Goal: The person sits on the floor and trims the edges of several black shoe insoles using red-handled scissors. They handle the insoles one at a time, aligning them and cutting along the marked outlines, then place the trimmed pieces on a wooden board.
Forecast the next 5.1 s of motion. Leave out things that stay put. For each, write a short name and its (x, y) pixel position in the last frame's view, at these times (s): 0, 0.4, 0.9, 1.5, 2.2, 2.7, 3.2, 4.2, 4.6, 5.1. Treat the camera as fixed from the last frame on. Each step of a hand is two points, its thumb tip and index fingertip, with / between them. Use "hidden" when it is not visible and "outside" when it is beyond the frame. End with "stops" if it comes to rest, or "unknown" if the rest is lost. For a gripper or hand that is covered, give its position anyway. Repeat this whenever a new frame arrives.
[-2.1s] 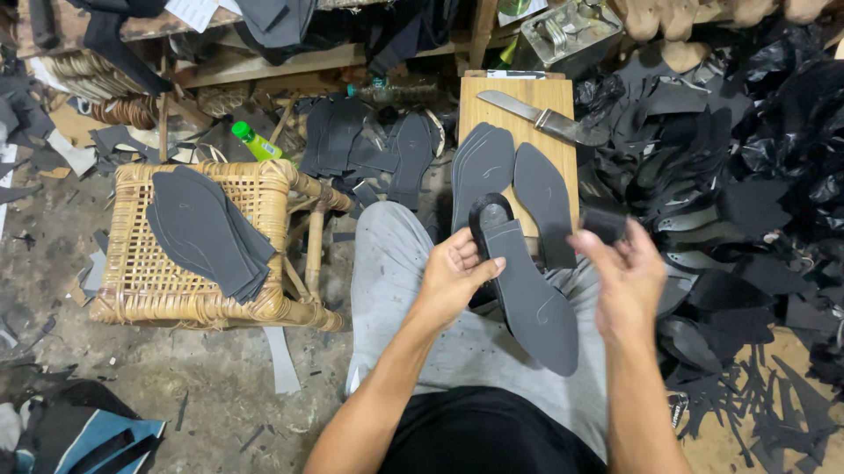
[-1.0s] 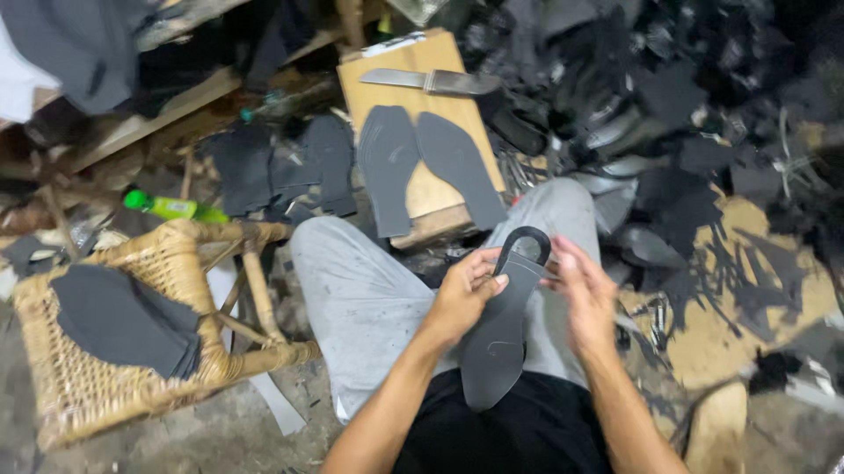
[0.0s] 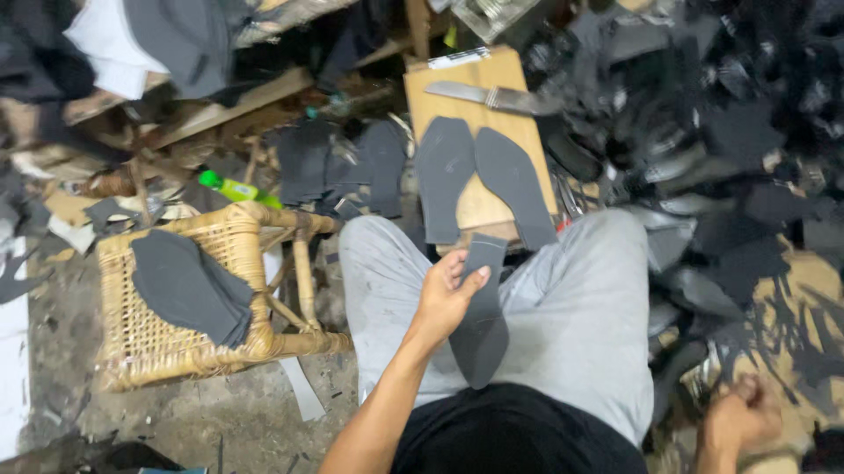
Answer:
red-handled scissors: hidden hidden hidden hidden hidden hidden (668, 220) (496, 269) (489, 271) (490, 279)
black insole with white markings: (480, 316) (410, 302) (414, 298) (312, 195) (326, 252) (282, 332) (361, 329) (390, 251) (384, 253) (382, 256)
left hand: (485, 273)/(481, 257) (392, 263)/(392, 255) (394, 263)/(394, 261) (319, 249)/(311, 235) (359, 269)/(358, 247) (317, 306)/(295, 280) (409, 334)/(371, 287) (450, 230)/(408, 202) (442, 232)/(403, 203) (439, 233)/(400, 205)
right hand: (751, 370)/(749, 365) (567, 114)/(562, 93) outside (697, 302)/(696, 293) (625, 266)/(622, 249) (557, 240)/(551, 228) (638, 234)/(641, 217) (475, 308)/(475, 282) (471, 305)/(469, 286) (471, 300)/(479, 307)

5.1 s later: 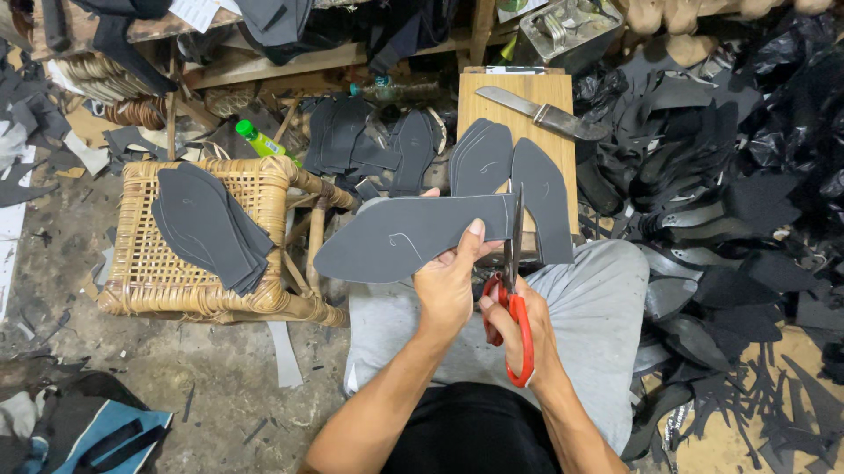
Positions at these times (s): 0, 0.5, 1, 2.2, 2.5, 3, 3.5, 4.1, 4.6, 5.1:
red-handled scissors: (510, 283) (518, 282) (524, 289) (600, 272) (629, 285) (656, 409) (583, 427) (576, 415) stops
black insole with white markings: (411, 236) (414, 240) (413, 236) (429, 261) (541, 349) (488, 297) (457, 283) (582, 187) (557, 195) (531, 225)
black insole with white markings: (543, 198) (543, 198) (543, 198) (543, 198) (543, 198) (543, 198) (543, 198) (543, 198) (546, 198) (524, 227)
left hand: (474, 226)/(440, 191) (479, 234)/(446, 196) (480, 233)/(447, 194) (493, 267)/(454, 224) (500, 316)/(513, 310) (475, 271)/(476, 264) (467, 256)/(472, 243) (494, 240)/(502, 217) (520, 274)/(527, 258) (462, 216)/(489, 192)
right hand: (488, 300)/(493, 308) (492, 297)/(496, 304) (498, 305)/(500, 314) (533, 283)/(523, 278) (550, 297)/(558, 291) (633, 426)/(649, 424) (582, 440)/(591, 399) (558, 244)/(597, 208) (564, 241)/(582, 217) (541, 278)/(554, 252)

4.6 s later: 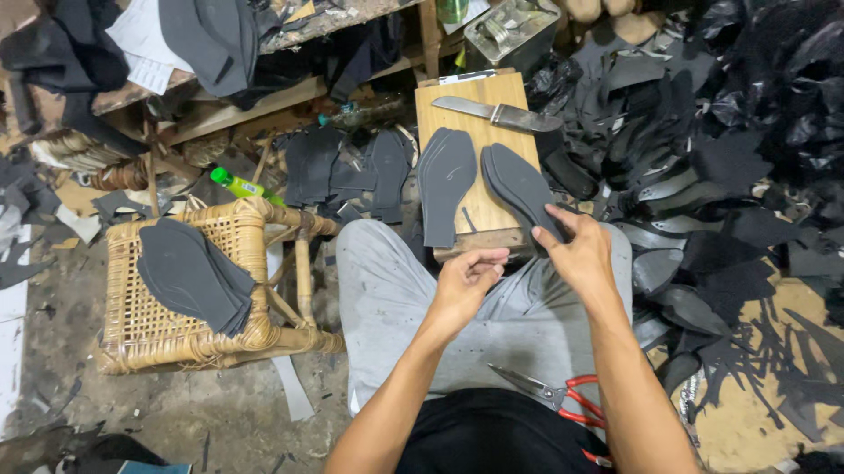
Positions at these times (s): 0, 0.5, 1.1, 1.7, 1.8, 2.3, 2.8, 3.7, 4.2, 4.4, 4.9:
red-handled scissors: (554, 396) (554, 396) (554, 396) (554, 396) (554, 396) (554, 396) (566, 400) (492, 305) (496, 305) (494, 304) (496, 313)
black insole with white markings: (524, 188) (495, 223) (447, 248) (431, 243) (431, 240) (420, 249) (382, 245) (380, 268) (378, 262) stops
black insole with white markings: (514, 192) (489, 226) hidden hidden hidden hidden hidden hidden hidden hidden hidden
left hand: (499, 271)/(504, 255) (427, 226)/(453, 198) (380, 226)/(392, 177) (351, 223)/(364, 176) (398, 240)/(415, 191) (486, 271)/(475, 236) (444, 239)/(416, 205) (458, 243)/(415, 205) (454, 240)/(413, 203) (456, 246)/(419, 207) (453, 262)/(424, 224)
right hand: (538, 232)/(551, 205) (513, 273)/(521, 245) (475, 313)/(485, 279) (491, 292)/(489, 271) (495, 286)/(494, 266) (493, 310)/(515, 256) (589, 436)/(588, 400) (469, 322)/(467, 297) (473, 315)/(479, 324) (474, 311)/(478, 316) (479, 324)/(482, 339)

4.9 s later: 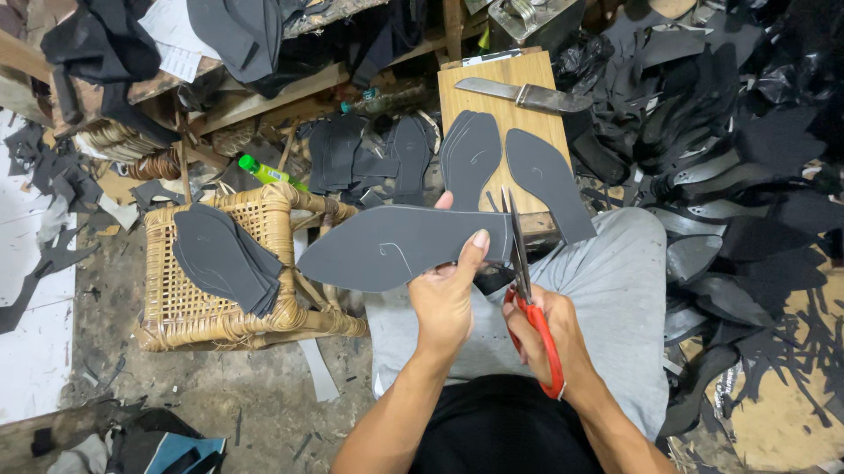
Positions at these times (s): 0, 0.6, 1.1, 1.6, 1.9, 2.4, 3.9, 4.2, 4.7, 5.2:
red-handled scissors: (524, 294) (509, 304) (493, 287) (522, 271) (602, 219) (594, 188) (693, 228) (738, 236) (583, 254) (573, 259)
black insole with white markings: (400, 246) (399, 260) (453, 277) (473, 269) (557, 204) (571, 183) (658, 203) (684, 201) (537, 219) (537, 223)
black insole with white markings: hidden hidden (428, 276) (403, 281) (372, 267) (377, 299) stops
left hand: (480, 242)/(450, 204) (459, 256)/(437, 222) (484, 338)/(472, 278) (425, 324)/(403, 290) (441, 281)/(406, 242) (482, 280)/(473, 243) (569, 179)/(559, 131) (565, 189)/(558, 132) (482, 193)/(509, 142) (478, 194)/(515, 141)
right hand: (506, 305)/(508, 322) (498, 309)/(504, 324) (468, 313)/(487, 291) (488, 308)/(516, 285) (553, 248)/(591, 225) (565, 223)/(603, 204) (630, 234)/(674, 234) (643, 248)/(703, 242) (533, 272)/(585, 246) (528, 276)/(583, 253)

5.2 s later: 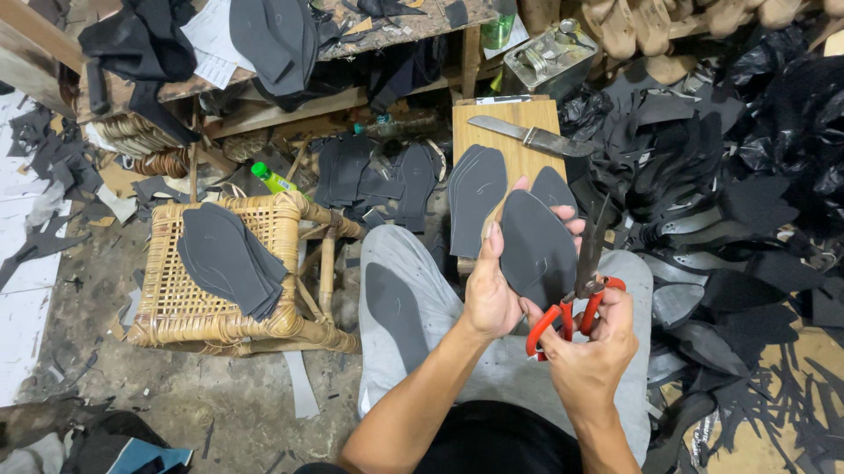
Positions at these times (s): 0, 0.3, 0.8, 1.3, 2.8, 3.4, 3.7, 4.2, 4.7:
red-handled scissors: (580, 290) (580, 290) (584, 308) (609, 280) (512, 304) (525, 306) (527, 308) (558, 303) (540, 307)
black insole with white markings: (539, 257) (540, 260) (485, 241) (472, 239) (412, 260) (416, 262) (415, 256) (431, 267) (476, 308)
left hand: (488, 224)/(525, 180) (513, 229)/(528, 185) (424, 201)/(421, 167) (413, 205)/(404, 165) (483, 245)/(459, 213) (488, 254)/(469, 224) (493, 258)/(477, 231) (488, 299)/(474, 250) (448, 373)/(443, 349)
right hand: (526, 306)/(579, 289) (528, 306)/(582, 287) (520, 321)/(583, 292) (547, 298)/(578, 289) (492, 317)/(490, 299) (500, 309)/(499, 309) (507, 311)/(506, 325) (522, 315)/(528, 322) (509, 330)/(528, 318)

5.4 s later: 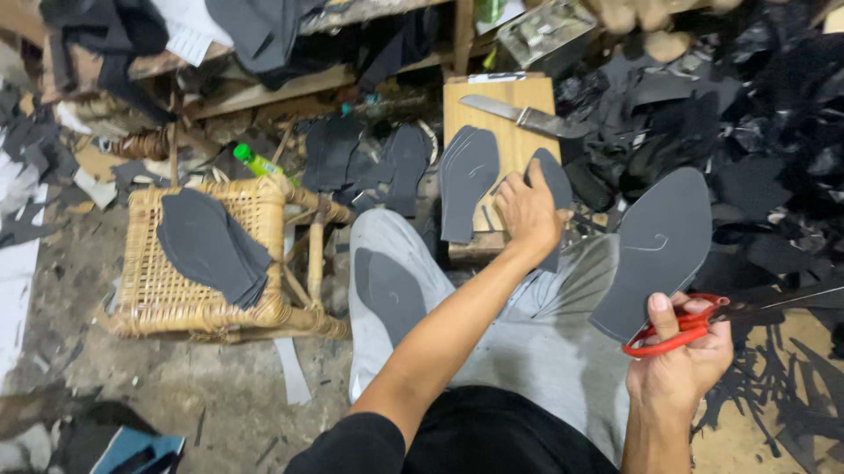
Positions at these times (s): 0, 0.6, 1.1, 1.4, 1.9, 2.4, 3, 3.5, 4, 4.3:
red-handled scissors: (719, 311) (637, 285) (610, 289) (612, 288) (609, 289) (585, 291) (594, 289) (618, 268) (518, 294) (512, 296)
black insole with white markings: (655, 253) (556, 250) (531, 259) (530, 259) (504, 245) (471, 232) (464, 236) (467, 243) (409, 243) (413, 246)
black insole with white markings: (551, 198) (517, 245) hidden hidden hidden hidden hidden hidden hidden hidden
left hand: (567, 209)/(530, 158) (496, 212)/(515, 167) (496, 220)/(521, 160) (498, 221)/(521, 162) (458, 200)/(485, 159) (414, 183)/(433, 150) (370, 174)/(404, 147) (530, 279)/(525, 240) (477, 225)/(451, 191) (481, 229)/(457, 195)
right hand: (653, 299)/(685, 309) (583, 297)/(611, 289) (554, 302)/(583, 293) (554, 299)/(583, 292) (558, 293)/(581, 291) (528, 306)/(552, 298) (533, 307)/(561, 297) (554, 293)/(579, 277) (496, 310)/(493, 296) (493, 310)/(485, 288)

